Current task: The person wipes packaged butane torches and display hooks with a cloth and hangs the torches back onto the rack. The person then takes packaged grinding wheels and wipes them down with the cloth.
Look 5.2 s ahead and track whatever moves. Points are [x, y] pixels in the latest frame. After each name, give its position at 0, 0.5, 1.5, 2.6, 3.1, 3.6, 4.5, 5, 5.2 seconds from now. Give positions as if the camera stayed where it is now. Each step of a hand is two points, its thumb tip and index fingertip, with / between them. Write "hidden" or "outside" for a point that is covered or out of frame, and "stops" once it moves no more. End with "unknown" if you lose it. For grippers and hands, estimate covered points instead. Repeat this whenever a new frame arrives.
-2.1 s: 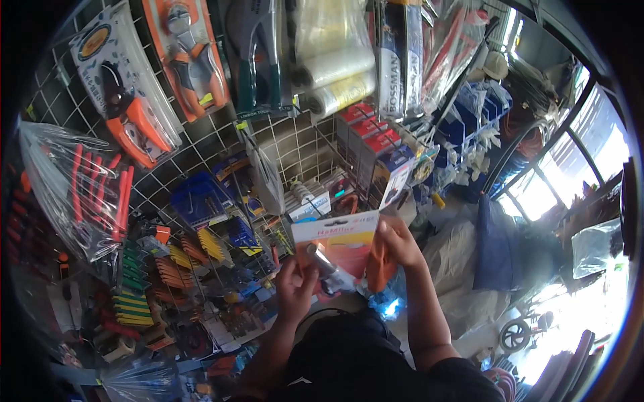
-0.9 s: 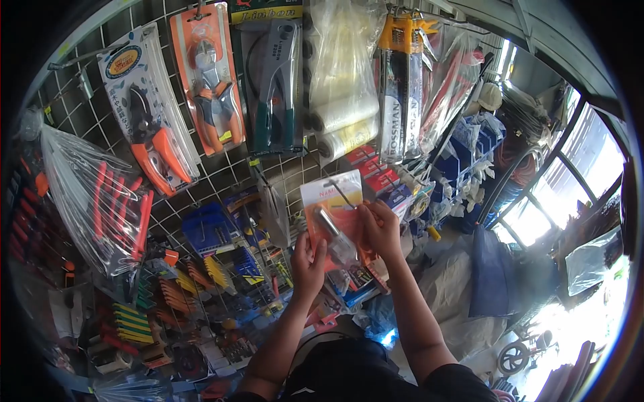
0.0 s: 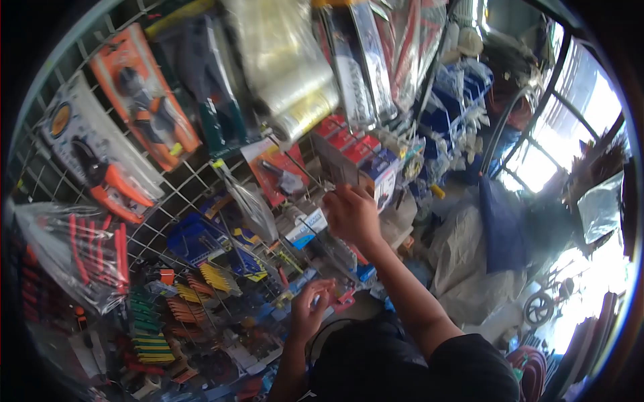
orange butane torch pack: hidden [351, 280] [363, 274] [419, 231] [333, 219] [308, 199] [280, 178] [281, 172] [281, 172]
orange butane torch pack: hidden hidden [306, 292] [306, 319] [293, 321] [286, 317] [289, 307] [310, 292] [323, 286]
orange cloth: [364, 191] [410, 340] [403, 297] stops
left hand: [326, 293]/[327, 283] [334, 319]/[336, 318] [321, 297]/[315, 283] [302, 331]/[300, 328] [287, 335]/[286, 332] [280, 330]/[280, 328] [282, 326]/[283, 322] [299, 319]/[297, 308] [307, 309]/[308, 296]
right hand: [331, 204]/[333, 199] [418, 323]/[413, 321] [343, 292]/[345, 292] [415, 227]/[414, 227] [359, 184]/[354, 184] [332, 164]/[330, 166] [298, 137]/[301, 136] [335, 257]/[331, 247] [356, 283]/[341, 280]

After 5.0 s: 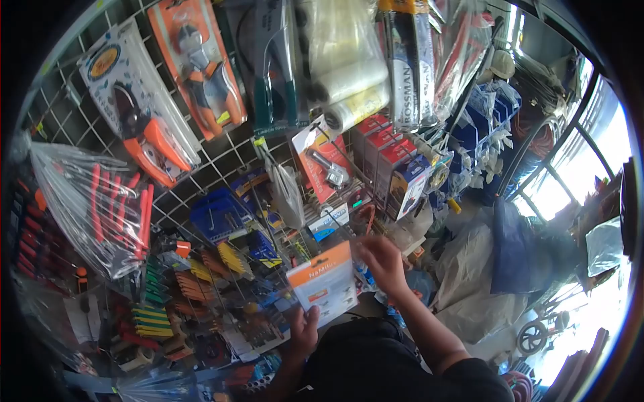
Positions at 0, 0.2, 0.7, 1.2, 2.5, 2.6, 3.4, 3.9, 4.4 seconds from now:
orange butane torch pack: [324, 284] [338, 280] [364, 291] [372, 240] [333, 180] [328, 176] [321, 166] stops
left hand: [314, 310]/[313, 299] [324, 300]/[327, 287] [351, 292]/[365, 274] [325, 296]/[348, 294] [325, 300]/[336, 297] [323, 301]/[333, 297] [348, 300]/[352, 300] [341, 296]/[338, 300] [340, 288]/[334, 293]
right hand: [362, 251]/[359, 241] [378, 279]/[362, 275] [371, 287]/[364, 271] [384, 235]/[383, 220] [343, 164]/[344, 166] [338, 160]/[340, 163] [395, 324]/[397, 320] [371, 309]/[373, 305] [363, 288]/[365, 282]

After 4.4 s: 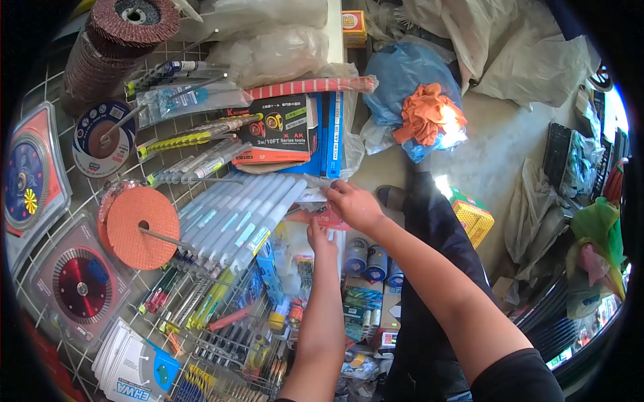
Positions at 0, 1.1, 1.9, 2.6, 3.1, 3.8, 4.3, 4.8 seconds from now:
orange butane torch pack: [324, 218] [332, 253] outside outside outside outside hidden hidden
left hand: [311, 214]/[315, 217] [332, 266]/[333, 268] outside outside outside outside outside outside
right hand: [332, 204]/[326, 191] [329, 217]/[324, 211] outside unknown

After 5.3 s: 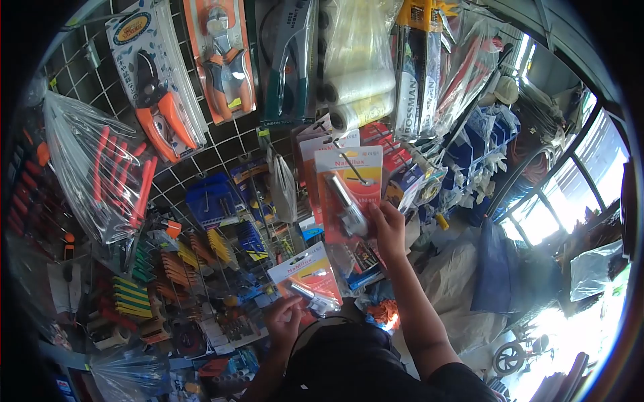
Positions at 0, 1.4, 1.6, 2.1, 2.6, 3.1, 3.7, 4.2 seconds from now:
orange butane torch pack: [349, 193] [320, 176] [320, 176] [320, 176] [320, 176] hidden hidden hidden
orange butane torch pack: [307, 283] [368, 226] [365, 215] [349, 201] stops
left hand: [298, 305]/[299, 298] [316, 306]/[320, 298] [311, 308]/[314, 299] [312, 308]/[315, 301] outside [370, 355]/[458, 400] [467, 331]/[491, 331] [334, 358]/[323, 357]
right hand: [373, 205]/[367, 210] [395, 221]/[391, 219] [393, 210]/[388, 208] [374, 193]/[371, 188] [385, 275]/[385, 269] [395, 376]/[397, 375] [400, 367]/[400, 366] [405, 363]/[403, 363]

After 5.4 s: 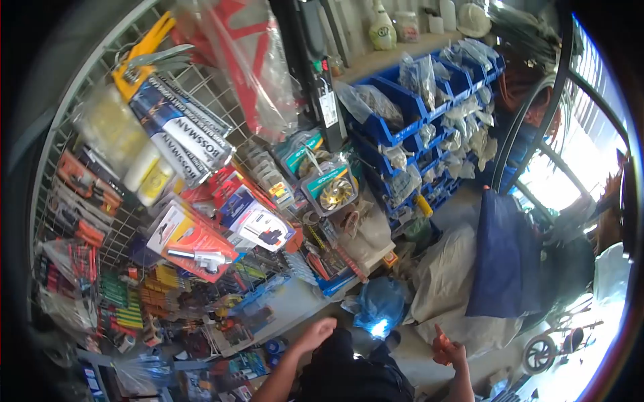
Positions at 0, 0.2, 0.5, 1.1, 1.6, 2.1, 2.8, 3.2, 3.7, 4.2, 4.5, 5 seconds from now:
orange cloth: [442, 347] [443, 353] [431, 378] [447, 352] [445, 357] [433, 309] [349, 331] [365, 283] [378, 300] hidden hidden hidden
bundle of packaged grinding wheels: [331, 188] [331, 188] [337, 182] [340, 192] [344, 204] [359, 241] [391, 305] [426, 317] [414, 304] [408, 295] [401, 291] [388, 284]
left hand: [332, 329]/[336, 323] [338, 257]/[338, 244] [324, 173]/[308, 161] [318, 159]/[318, 164] [322, 164]/[322, 166] [339, 190]/[338, 188] [392, 325]/[392, 314] [445, 364]/[447, 355] [391, 346]/[393, 275] [406, 357]/[384, 303] [399, 353]/[380, 302] [383, 344]/[365, 294]
right hand: [442, 348]/[445, 347] [442, 353]/[442, 350] [435, 368]/[426, 369] [445, 352]/[449, 350] [447, 355]/[444, 352] [431, 319]/[434, 302] [418, 323]/[392, 288] [424, 302]/[387, 280] [418, 295]/[392, 297] [408, 300]/[383, 297] [415, 296]/[382, 293] [423, 303]/[402, 289]

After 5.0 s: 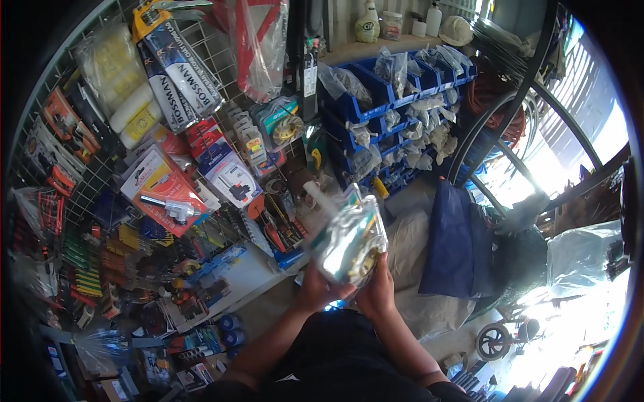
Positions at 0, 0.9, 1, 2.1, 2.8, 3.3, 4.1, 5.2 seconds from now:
orange cloth: hidden [408, 281] [406, 271] [363, 248] [350, 264] [337, 271] [334, 297] [373, 295]
bundle of packaged grinding wheels: [349, 242] [332, 255] [334, 255] [352, 286] [356, 300] [358, 286] [344, 269] [359, 270]
left hand: [352, 285]/[333, 239] [302, 255]/[326, 248] [305, 256]/[328, 249] [341, 286]/[347, 278] [321, 280]/[352, 274] [322, 275]/[344, 269] [317, 261]/[345, 261] [327, 267]/[339, 263]
right hand: [384, 254]/[364, 243] [412, 282]/[421, 250] [411, 287]/[439, 243] [363, 271]/[357, 259] [336, 283]/[345, 257] [331, 304]/[322, 293] [341, 329]/[331, 320] [398, 305]/[391, 296]

